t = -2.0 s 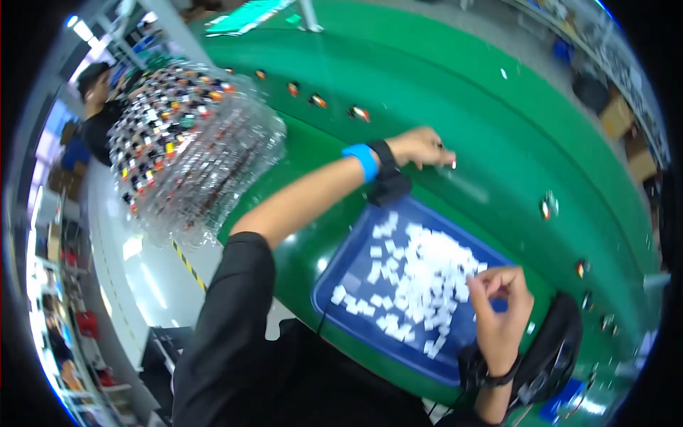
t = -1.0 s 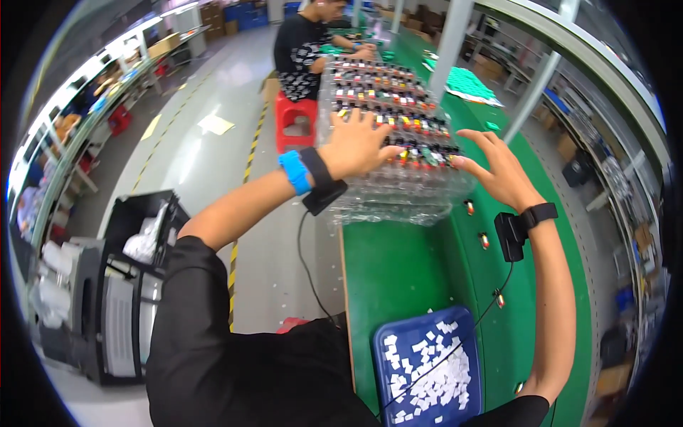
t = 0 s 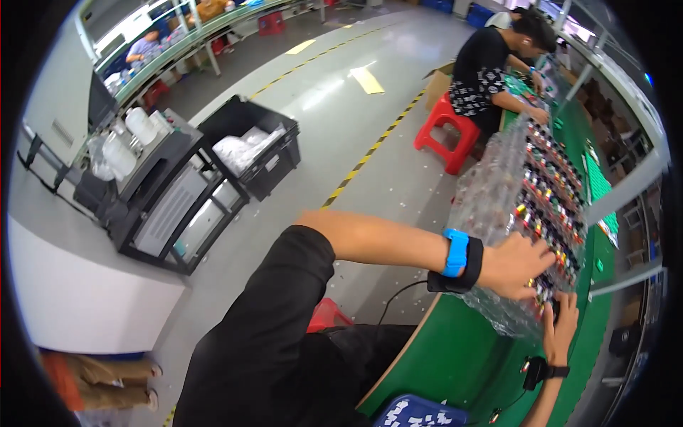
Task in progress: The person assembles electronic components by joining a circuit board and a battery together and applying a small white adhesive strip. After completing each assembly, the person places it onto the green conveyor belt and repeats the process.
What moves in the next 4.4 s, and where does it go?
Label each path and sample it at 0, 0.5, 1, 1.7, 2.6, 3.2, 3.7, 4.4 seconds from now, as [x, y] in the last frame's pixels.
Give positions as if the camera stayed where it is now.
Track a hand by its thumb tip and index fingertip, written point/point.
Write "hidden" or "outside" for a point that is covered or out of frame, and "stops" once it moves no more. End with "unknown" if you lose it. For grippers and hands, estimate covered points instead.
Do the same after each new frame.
handful of battery and board parts: hidden [502, 257] [496, 267] [457, 339] stops
handful of battery and board parts: [554, 310] [550, 302] [565, 338] [466, 380] stops
handful of battery and board parts: hidden [532, 282] [532, 282] [532, 282] [550, 304] [469, 366] [478, 380] [478, 380]
handful of battery and board parts: hidden [523, 212] [523, 212] [523, 212] [536, 220] [527, 205] [548, 216] [466, 345]
handful of battery and board parts: hidden hidden [574, 277] [574, 277] [574, 277] [574, 277] [574, 277] [566, 264]
left hand: [527, 291]/[540, 256] [515, 273]/[526, 250] [527, 305]/[546, 297] [474, 359]/[489, 349] [535, 235]/[538, 202] [530, 216]/[529, 203] [557, 229]/[550, 219] [461, 368]/[469, 359]
right hand: [550, 306]/[557, 298] [543, 298]/[555, 293] [558, 329]/[572, 330] [509, 357]/[527, 342] [547, 300]/[555, 298] [455, 373]/[465, 369] [566, 276]/[573, 266] [556, 264]/[569, 250]

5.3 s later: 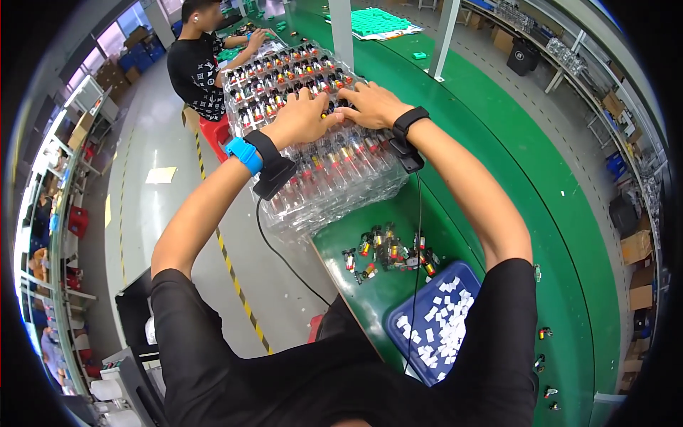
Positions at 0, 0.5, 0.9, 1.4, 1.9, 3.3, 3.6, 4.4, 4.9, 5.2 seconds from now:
battery and circuit board assembly: [537, 272] [537, 272] [537, 272] [537, 272] [537, 272] [537, 272] [537, 272] [513, 267] [475, 334] [470, 339]
handful of battery and board parts: [347, 104] [355, 102] [354, 97] [360, 92] [423, 160] hidden hidden hidden hidden hidden
handful of battery and board parts: [323, 112] [329, 107] [329, 111] [331, 109] [344, 107] [436, 263] hidden hidden hidden hidden
left hand: [338, 118]/[321, 103] [337, 118]/[319, 100] [340, 116]/[320, 101] [344, 121]/[335, 103] [342, 108]/[331, 100] [440, 260]/[446, 246] [446, 296]/[448, 298] [437, 308]/[435, 315] [457, 340]/[453, 345] [452, 355]/[452, 350]
right hand: [338, 113]/[343, 95] [346, 107]/[353, 92] [346, 110]/[351, 91] [353, 100]/[357, 80] [401, 168]/[410, 146] [529, 263]/[529, 266] [530, 256]/[529, 260] [499, 260]/[506, 264] [451, 360]/[460, 356] [452, 363]/[459, 356]

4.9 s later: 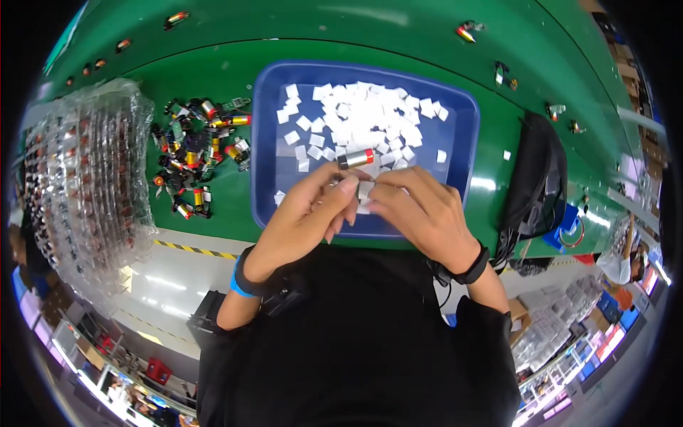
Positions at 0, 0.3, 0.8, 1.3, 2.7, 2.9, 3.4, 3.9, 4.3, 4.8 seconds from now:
battery and circuit board assembly: [356, 169] [361, 181] [371, 171] [364, 176] [346, 206] [343, 203] [344, 197] [344, 198] [345, 208] [353, 209]
left hand: [351, 184]/[364, 183] [363, 211]/[366, 194] [380, 202]/[370, 168] [365, 199]/[358, 173] [339, 179]/[355, 184] [338, 191]/[352, 185] [357, 214]/[359, 182] [344, 212]/[346, 173] [347, 225]/[342, 182] [351, 220]/[352, 186]
right hand: [379, 205]/[382, 197] [385, 207]/[381, 198] [395, 196]/[397, 181] [385, 198]/[391, 187] [368, 221]/[370, 216] [373, 215]/[372, 209] [375, 206]/[376, 201] [362, 214]/[375, 191] [360, 221]/[373, 197] [368, 219]/[371, 203]

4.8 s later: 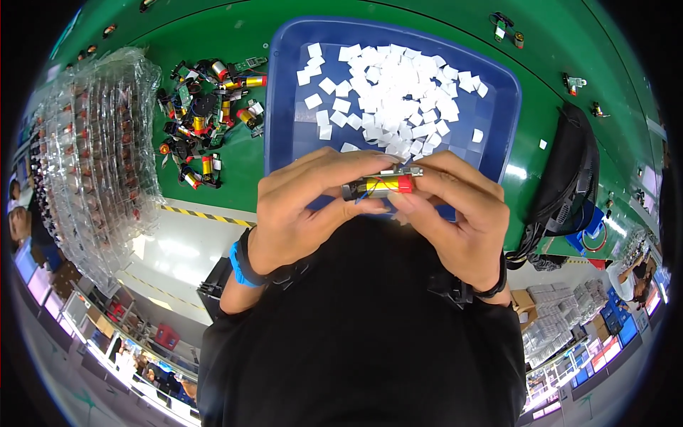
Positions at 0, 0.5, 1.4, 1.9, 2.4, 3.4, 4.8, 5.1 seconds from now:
battery and circuit board assembly: [381, 185] [374, 190] outside outside stops
battery and circuit board assembly: hidden hidden hidden [256, 73] [365, 171] [374, 166] [378, 184] [373, 172]
left hand: [375, 196]/[380, 156] [386, 195]/[383, 169] outside [269, 88]/[255, 67] [356, 196]/[374, 184] [369, 201]/[362, 164] [388, 197]/[394, 162] [375, 188]/[377, 150]
right hand: [395, 196]/[401, 178] [404, 180]/[412, 163] [441, 169]/[459, 125] [407, 165]/[410, 134] [396, 186]/[402, 177] [435, 149]/[443, 128] [413, 185]/[400, 164] [413, 187]/[414, 168]

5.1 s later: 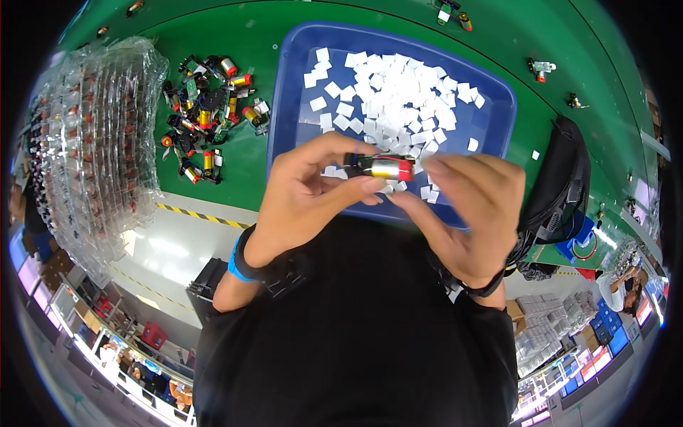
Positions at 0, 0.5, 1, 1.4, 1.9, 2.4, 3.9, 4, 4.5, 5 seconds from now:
battery and circuit board assembly: [380, 168] [381, 177] [399, 189] [393, 137] [278, 8] outside stops
battery and circuit board assembly: outside outside outside outside outside [440, 94] [387, 152] [386, 150] [386, 172] [407, 181]
left hand: [376, 187]/[379, 152] [374, 195]/[375, 154] [381, 191]/[394, 161] [391, 137]/[388, 113] outside [421, 64]/[409, 59] [378, 179]/[374, 133] [376, 171]/[365, 132] [365, 170]/[361, 155] [377, 192]/[378, 175]
right hand: [412, 188]/[416, 168] [399, 193]/[408, 172] [404, 192]/[399, 179] [416, 175]/[413, 154] [438, 182]/[451, 173] [405, 161]/[402, 142] [403, 169]/[412, 159] [400, 168]/[408, 160] [422, 153]/[423, 131] [409, 195]/[409, 161]

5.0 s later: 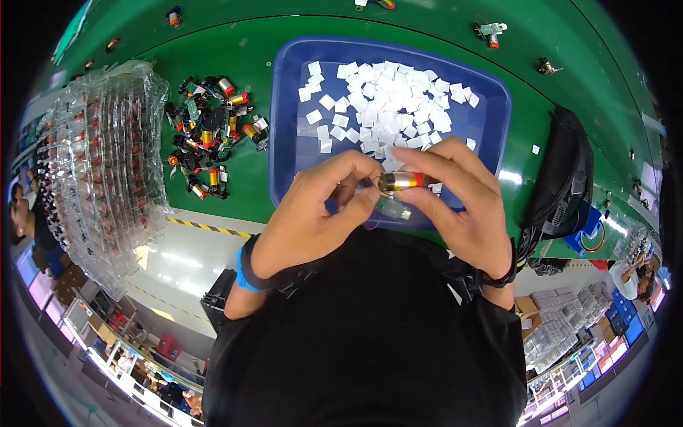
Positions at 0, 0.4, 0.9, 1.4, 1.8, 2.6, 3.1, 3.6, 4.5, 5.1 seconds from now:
battery and circuit board assembly: [397, 190] [386, 203] [385, 190] [375, 185] [377, 184] outside outside outside outside hidden
battery and circuit board assembly: [374, 3] [374, 3] [374, 3] [374, 3] [374, 3] [374, 3] [374, 3] [373, 149] [375, 166] [386, 178]
left hand: [373, 200]/[373, 184] [371, 210]/[376, 182] [375, 196]/[390, 161] [376, 203]/[380, 162] [375, 202]/[367, 157] [306, 2]/[297, 2] outside [321, 143]/[331, 191] [359, 174]/[356, 160] [372, 179]/[366, 162]
right hand: [404, 202]/[401, 169] [405, 222]/[400, 201] [406, 216]/[408, 207] [403, 205]/[418, 187] [388, 202]/[395, 180] [400, 166]/[427, 181] [410, 181]/[434, 186] [381, 180]/[384, 156] [391, 193]/[391, 181] [413, 179]/[410, 171]

